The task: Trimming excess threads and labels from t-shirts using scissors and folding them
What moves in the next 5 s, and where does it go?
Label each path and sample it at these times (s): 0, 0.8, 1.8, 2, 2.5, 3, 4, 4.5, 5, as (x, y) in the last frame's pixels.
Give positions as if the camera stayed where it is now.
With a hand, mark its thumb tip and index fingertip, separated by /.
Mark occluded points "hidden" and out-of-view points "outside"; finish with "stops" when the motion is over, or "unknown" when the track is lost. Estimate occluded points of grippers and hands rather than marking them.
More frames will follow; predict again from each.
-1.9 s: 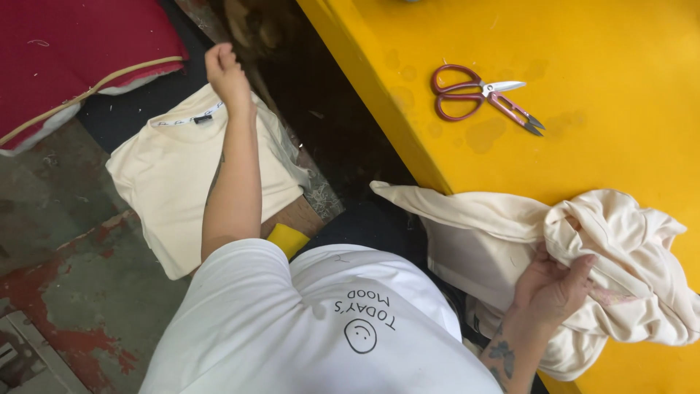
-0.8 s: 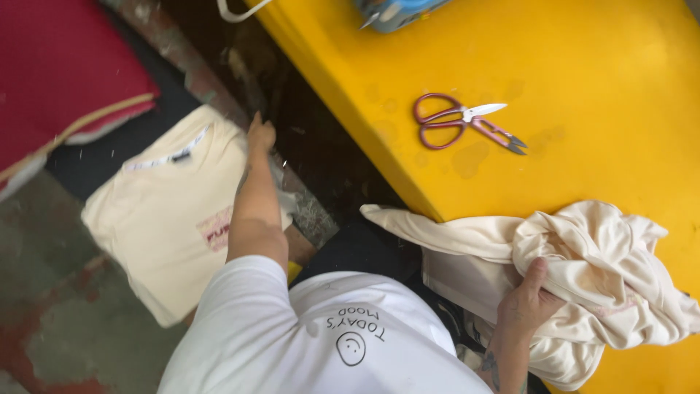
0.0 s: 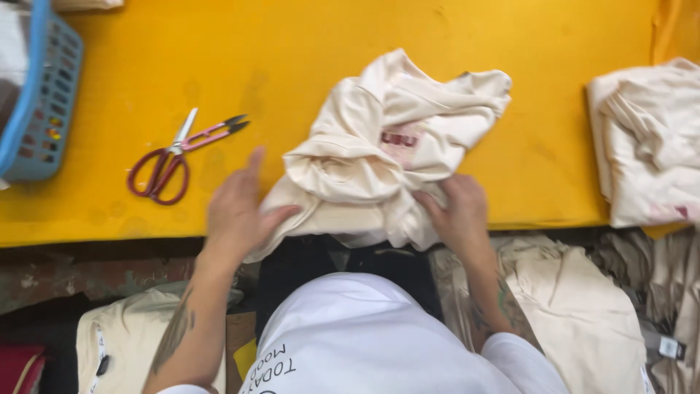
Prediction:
cream t-shirt: (388, 153) (337, 58) (338, 54) (348, 50) (327, 64) (342, 47) (328, 19) (323, 19) (323, 22)
left hand: (284, 202)/(251, 164) (255, 138)/(247, 100) (205, 125)/(200, 106) (167, 68)/(170, 63) (170, 122)/(174, 110) (150, 64)/(141, 55) (103, 47)/(123, 46) (113, 54)/(131, 45) (128, 55)/(141, 47)
right hand: (417, 194)/(436, 189) (447, 115)/(455, 92) (498, 26)/(469, 25) (520, 30)/(508, 27) (482, 69)/(485, 67) (534, 42)/(529, 28) (538, 26)/(526, 32) (511, 16)/(499, 18) (436, 31)/(441, 22)

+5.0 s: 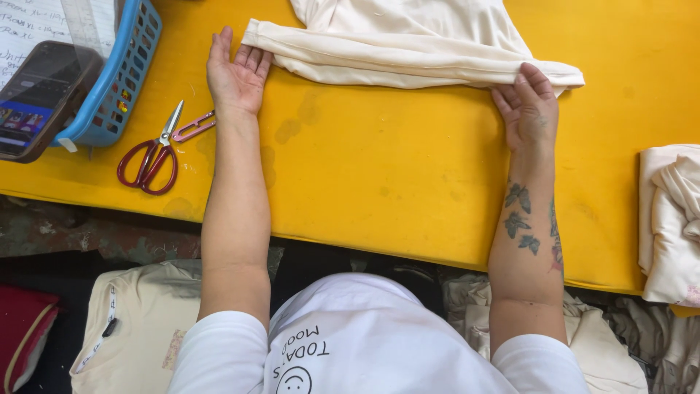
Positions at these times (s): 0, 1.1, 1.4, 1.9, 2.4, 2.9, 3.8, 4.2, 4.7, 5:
cream t-shirt: (410, 42) (402, 56) (414, 51) (432, 53) (435, 53) (442, 49) (429, 45) stops
red-handled scissors: (156, 152) (151, 108) (346, 75) (383, 62) (387, 58) (387, 54) (395, 59) (402, 57) (400, 58) (377, 44)
left hand: (218, 33)/(229, 26) (166, 127)/(147, 117) (316, 95)/(326, 66) (355, 67)/(363, 56) (360, 64)/(369, 52) (357, 69)/(372, 45) (367, 75)/(381, 51) (377, 70)/(389, 50) (381, 70)/(385, 53) (367, 56)/(358, 52)
right hand: (519, 75)/(527, 66) (451, 72)/(458, 76) (429, 70)/(436, 73) (421, 78)/(429, 72) (421, 76)/(428, 70) (440, 66)/(442, 71) (440, 68)/(451, 65) (440, 68)/(449, 66) (442, 66)/(450, 64) (470, 61)/(467, 63)

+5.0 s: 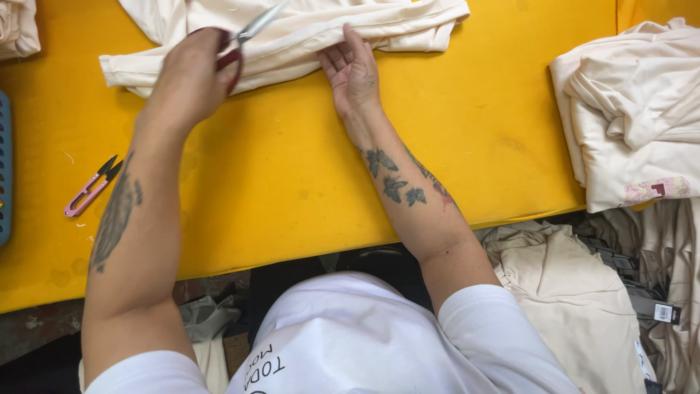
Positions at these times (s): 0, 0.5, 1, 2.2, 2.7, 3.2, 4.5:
cream t-shirt: (301, 28) (290, 35) (292, 55) (294, 100) (256, 122) (195, 158) (214, 302)
red-handled scissors: (232, 46) (84, 100) (59, 152) stops
left hand: (233, 60)/(222, 59) (89, 97)/(60, 88) (107, 141)/(124, 123) (141, 184)/(143, 173) (47, 357)/(60, 337) (240, 246)/(212, 190) (164, 305)/(173, 292)
right hand: (347, 28)/(348, 29) outside outside (497, 100)/(489, 88) unknown

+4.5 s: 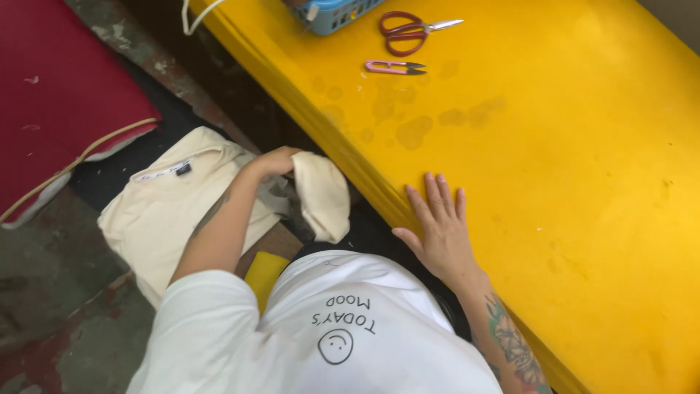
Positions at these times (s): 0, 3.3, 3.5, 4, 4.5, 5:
cream t-shirt: (323, 195) (582, 152) (571, 165) (581, 154) (607, 125) (559, 149)
left hand: (304, 160)/(311, 160) (522, 75)/(522, 69) (536, 147)/(539, 128) (547, 145)/(546, 138) (494, 54)/(498, 42) (428, 108)/(443, 97)

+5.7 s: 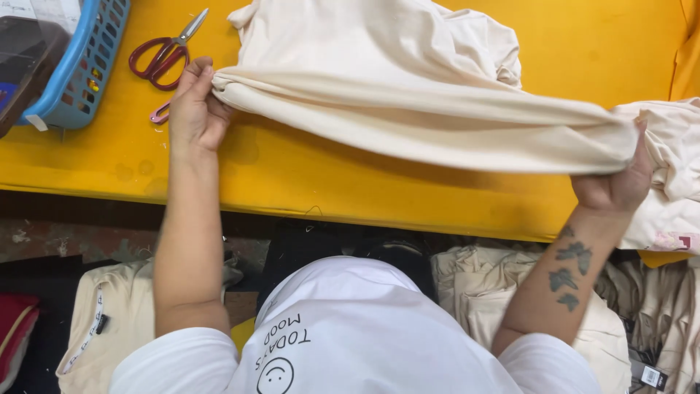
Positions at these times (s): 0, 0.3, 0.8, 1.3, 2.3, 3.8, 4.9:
cream t-shirt: (394, 88) (380, 71) (367, 113) (372, 118) (339, 117) (353, 110) (423, 98)
left hand: (214, 69)/(208, 65) (190, 68)/(196, 65) (185, 112)/(207, 105) (173, 120)/(195, 102) (308, 132)/(301, 116) (314, 138)/(315, 127) (342, 94)/(339, 95)
right hand: (632, 123)/(615, 110) (629, 114)/(605, 113) (532, 214)/(542, 211) (543, 164)/(542, 150) (368, 127)/(378, 120) (455, 106)/(439, 119) (364, 69)/(364, 70)

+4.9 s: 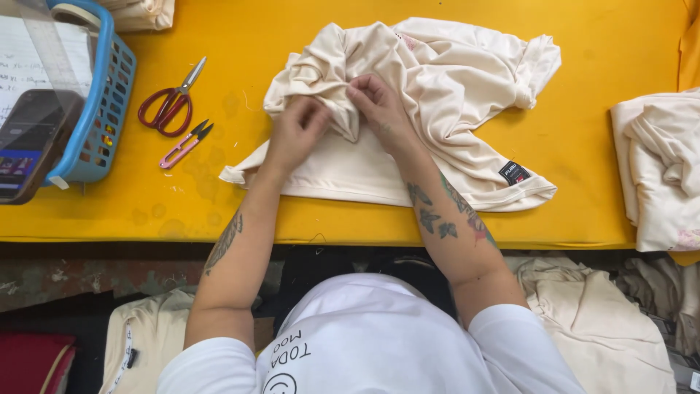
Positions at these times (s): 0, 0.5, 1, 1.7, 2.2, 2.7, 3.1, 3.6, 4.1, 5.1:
red-handled scissors: (174, 101) (174, 101) (174, 101) (174, 101) (174, 101) (174, 101) (174, 101) (174, 101) (181, 101) (259, 147)
left hand: (331, 113)/(328, 115) (295, 79)/(288, 69) (293, 77)/(303, 67) (314, 111)/(336, 97) (314, 108)/(314, 102) (304, 135)/(301, 134) (334, 173)/(333, 175) (172, 109)/(155, 93) (183, 113)/(165, 114) (237, 156)/(247, 138)
right hand: (349, 88)/(350, 88) (389, 63)/(395, 49) (428, 51)/(410, 44) (371, 97)/(368, 83) (336, 107)/(333, 112) (326, 112)/(326, 113) (330, 113)/(332, 118) (328, 115)/(331, 114) (327, 116)/(330, 103) (320, 121)/(316, 89)

